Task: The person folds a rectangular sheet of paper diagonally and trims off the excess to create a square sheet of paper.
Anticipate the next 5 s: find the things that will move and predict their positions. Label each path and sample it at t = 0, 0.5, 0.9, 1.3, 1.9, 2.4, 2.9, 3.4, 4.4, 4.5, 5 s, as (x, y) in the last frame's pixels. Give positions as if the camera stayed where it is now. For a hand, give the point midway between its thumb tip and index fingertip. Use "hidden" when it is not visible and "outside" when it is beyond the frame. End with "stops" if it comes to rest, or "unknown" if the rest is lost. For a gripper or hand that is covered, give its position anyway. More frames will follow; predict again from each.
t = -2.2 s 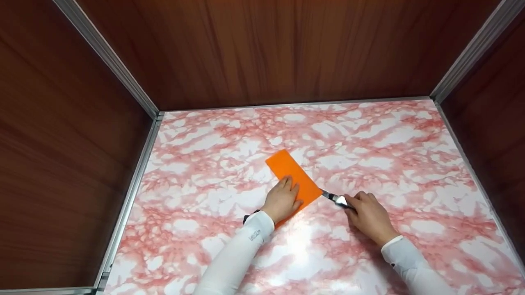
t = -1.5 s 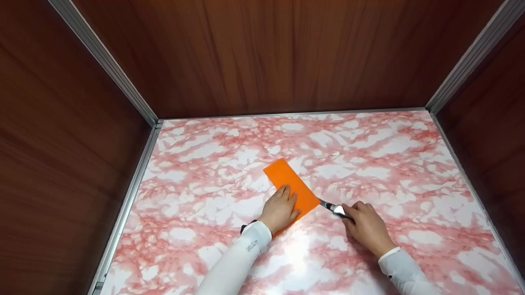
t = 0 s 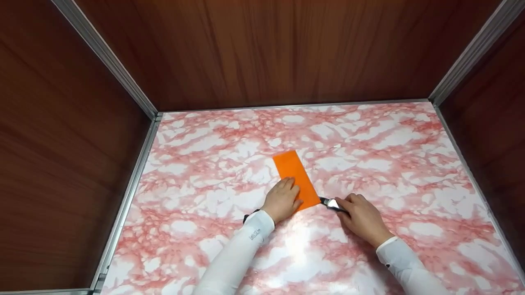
utility knife with black and silver handle: (331, 203) (331, 203) (336, 199) (335, 199) (328, 200) (328, 200) (332, 197) (334, 197) (326, 190) (328, 189) (330, 188)
right hand: (340, 203) (341, 202) (346, 200) (345, 200) (337, 200) (337, 200) (341, 197) (342, 197) (333, 189) (335, 188) (338, 188)

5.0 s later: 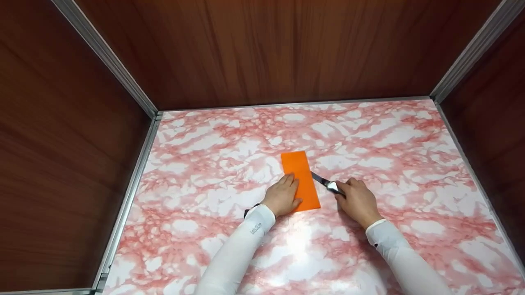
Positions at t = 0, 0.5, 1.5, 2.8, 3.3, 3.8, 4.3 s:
utility knife with black and silver handle: (331, 186) (331, 189) (325, 183) (325, 178) (324, 176) (328, 174) (323, 172)
right hand: (339, 186) (338, 188) (334, 182) (332, 177) (332, 175) (335, 175) (331, 171)

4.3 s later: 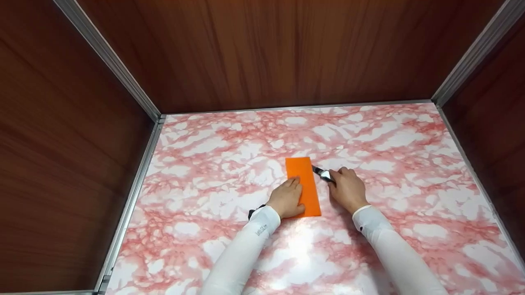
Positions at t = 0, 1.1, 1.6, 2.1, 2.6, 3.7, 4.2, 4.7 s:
utility knife with black and silver handle: (325, 175) (326, 170) (343, 167) (384, 173) (387, 175) (393, 180) stops
large orange paper sheet: (305, 188) (305, 187) (304, 188) (304, 188) (304, 188) (304, 188) (293, 196) (292, 200)
left hand: (306, 192) (306, 192) (306, 192) (307, 192) (306, 193) (306, 191) (296, 201) (297, 200)
right hand: (333, 174) (335, 170) (351, 168) (390, 174) (393, 177) (305, 191) (303, 196) (299, 196)

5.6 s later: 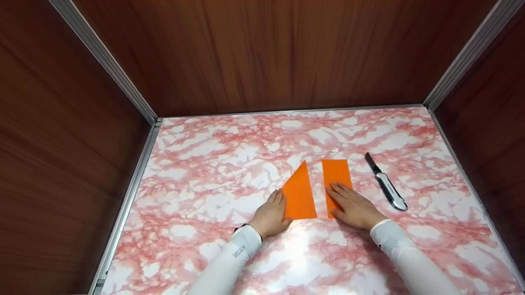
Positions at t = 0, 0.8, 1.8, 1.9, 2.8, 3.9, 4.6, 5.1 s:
large orange paper sheet: (299, 197) (298, 197) (300, 196) (299, 197) (299, 190) (290, 187) stops
left hand: (292, 203) (292, 203) (294, 190) (293, 186) (284, 186) (265, 175) (264, 178) (264, 179)

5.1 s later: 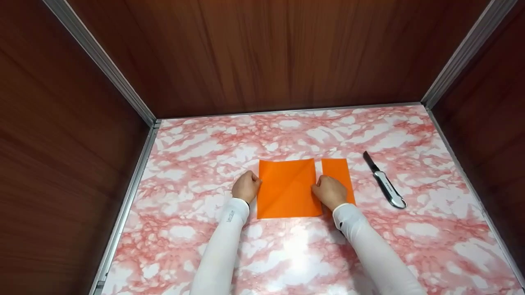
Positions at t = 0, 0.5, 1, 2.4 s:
left hand: (263, 179) (264, 178) (263, 175) (283, 203)
right hand: (321, 186) (314, 174) (305, 180) (294, 189)

